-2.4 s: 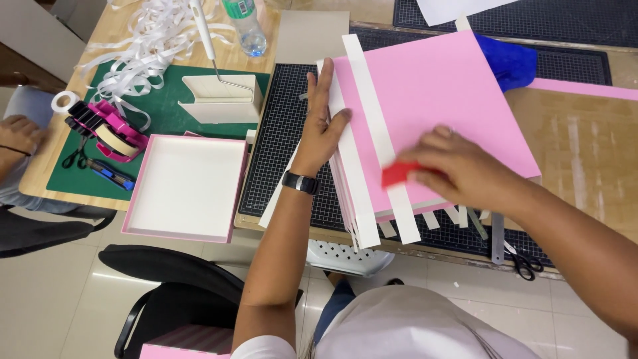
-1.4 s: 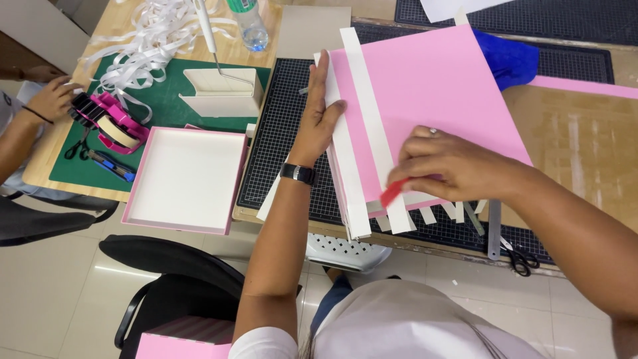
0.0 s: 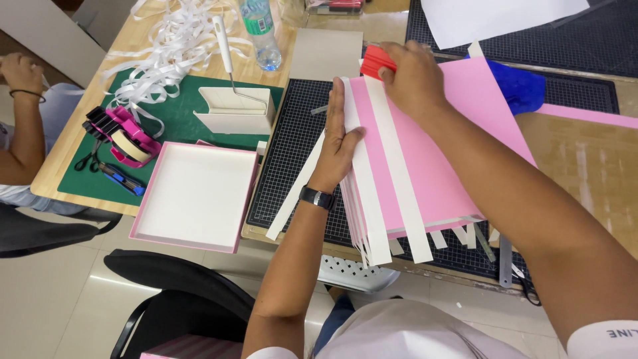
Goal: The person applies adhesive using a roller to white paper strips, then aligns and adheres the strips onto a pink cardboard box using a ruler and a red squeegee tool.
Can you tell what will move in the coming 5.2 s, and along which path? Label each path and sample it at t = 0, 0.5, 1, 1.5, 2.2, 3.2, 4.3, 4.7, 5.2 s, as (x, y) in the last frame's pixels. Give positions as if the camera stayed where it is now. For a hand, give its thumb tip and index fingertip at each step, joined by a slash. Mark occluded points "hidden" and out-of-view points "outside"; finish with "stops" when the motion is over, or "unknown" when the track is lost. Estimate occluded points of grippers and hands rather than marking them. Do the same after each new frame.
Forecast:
red squeegee: (377, 62) (398, 114) outside (526, 219) (499, 229) stops
metal ruler: (505, 261) (505, 261) (505, 261) (505, 261) (519, 236) (575, 150) (440, 164) stops
left hand: (359, 128)/(336, 82) (360, 127)/(336, 81) (363, 126)/(355, 79) (373, 140)/(385, 118) (411, 189)/(420, 170) (373, 57)/(377, 48) (410, 138)/(403, 107) (407, 140)/(399, 105) (407, 140)/(398, 105)
right hand: (381, 67)/(380, 40) (402, 123)/(396, 103) (605, 174)/(619, 165) (493, 218)/(507, 208) (507, 262)/(522, 258) (525, 259)/(521, 254) (443, 241)/(439, 241) (440, 239)/(436, 236) (440, 239)/(435, 231)

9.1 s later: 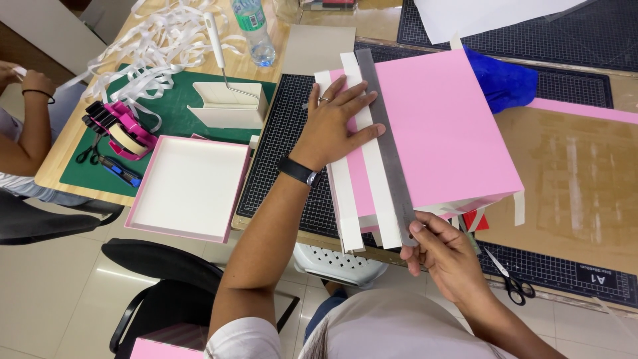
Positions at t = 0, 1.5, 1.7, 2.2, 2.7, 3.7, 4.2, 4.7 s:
left hand: (382, 130)/(375, 96) (356, 168)/(365, 147) (375, 207)/(382, 189) (387, 221)/(393, 204) (390, 220)/(394, 206) (388, 218)/(394, 206) (355, 151)/(371, 136) (356, 119)/(378, 105)
right hand: (415, 230)/(409, 217) (465, 250)/(456, 229) (444, 207)/(439, 191) (424, 178)/(399, 170) (418, 180)/(400, 175) stops

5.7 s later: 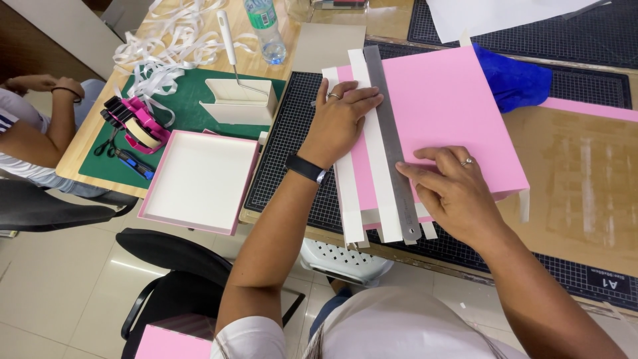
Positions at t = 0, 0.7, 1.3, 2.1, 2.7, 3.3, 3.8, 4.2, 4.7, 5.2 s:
white paper strip: (294, 168) (294, 168) (294, 168) (294, 168) (294, 168) (294, 168) (294, 168) (291, 162) (287, 177) (268, 202)
left hand: (361, 112)/(382, 100) (384, 123)/(381, 98) (386, 123)/(382, 98) (384, 121)/(382, 99) (380, 116)/(382, 99) (375, 110)/(382, 99) (302, 112)/(305, 101) (282, 207)/(275, 203) (273, 221)/(268, 218) (289, 234)/(282, 228)
right hand: (421, 182)/(401, 171) (409, 191)/(399, 169) (409, 191)/(399, 170) (410, 191)/(399, 170) (410, 192)/(399, 169) (409, 192)/(399, 169) (418, 187)/(409, 159) (460, 174)/(460, 146) (477, 218)/(483, 184) (337, 300)/(333, 285)

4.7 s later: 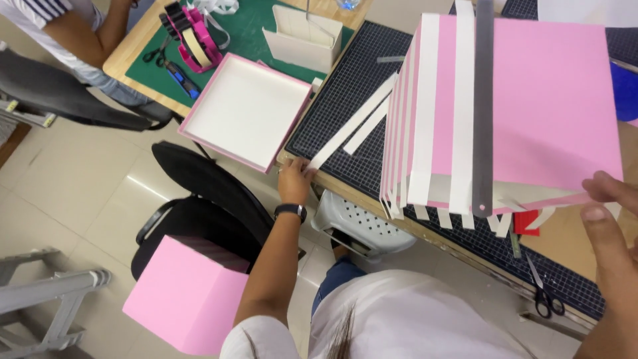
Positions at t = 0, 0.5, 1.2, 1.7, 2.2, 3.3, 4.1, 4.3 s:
white paper strip: (353, 121) (333, 129) (351, 129) (370, 127) (346, 182) outside (624, 196) (625, 196)
white paper strip: hidden hidden hidden (349, 155) (364, 132) hidden hidden hidden
blue cloth: (625, 92) (625, 92) (625, 92) (625, 92) (625, 92) (625, 92) (610, 79) (592, 74)
left hand: (312, 167)/(308, 164) (327, 183)/(320, 176) (331, 182)/(332, 178) (336, 187)/(334, 177) (346, 216)/(346, 216) outside (614, 131)/(615, 113) (593, 116)/(592, 90)
right hand: (584, 204)/(594, 173) (371, 256)/(367, 242) (338, 187)/(351, 185) (346, 183)/(355, 183) (352, 244)/(353, 245) (611, 291)/(599, 296) (605, 257)/(593, 263) (609, 257)/(592, 262)

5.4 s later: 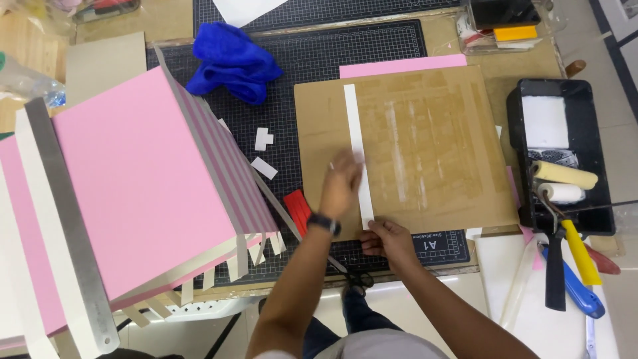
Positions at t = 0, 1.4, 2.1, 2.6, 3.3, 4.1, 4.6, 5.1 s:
white paper strip: (358, 157) (370, 156) (374, 159) (376, 159) (373, 156) (376, 156) (369, 158) (368, 163)
yellow-handled glue roller: (569, 227) (569, 227) (568, 227) (575, 222) (571, 150) (584, 153) (577, 147) (496, 163)
left hand: (360, 170)/(365, 165) (367, 223)/(378, 213) (373, 226)/(382, 218) (374, 228)/(383, 217) (371, 228)/(381, 216) (373, 228)/(382, 216) (373, 231)/(377, 220) (366, 231)/(377, 218)
right hand: (368, 222)/(366, 229) (383, 227)/(381, 235) (574, 254)/(598, 247) (598, 247)/(603, 235) (587, 164)/(587, 155) (610, 158)/(602, 157) (600, 157)/(601, 149) (514, 183)/(521, 171)

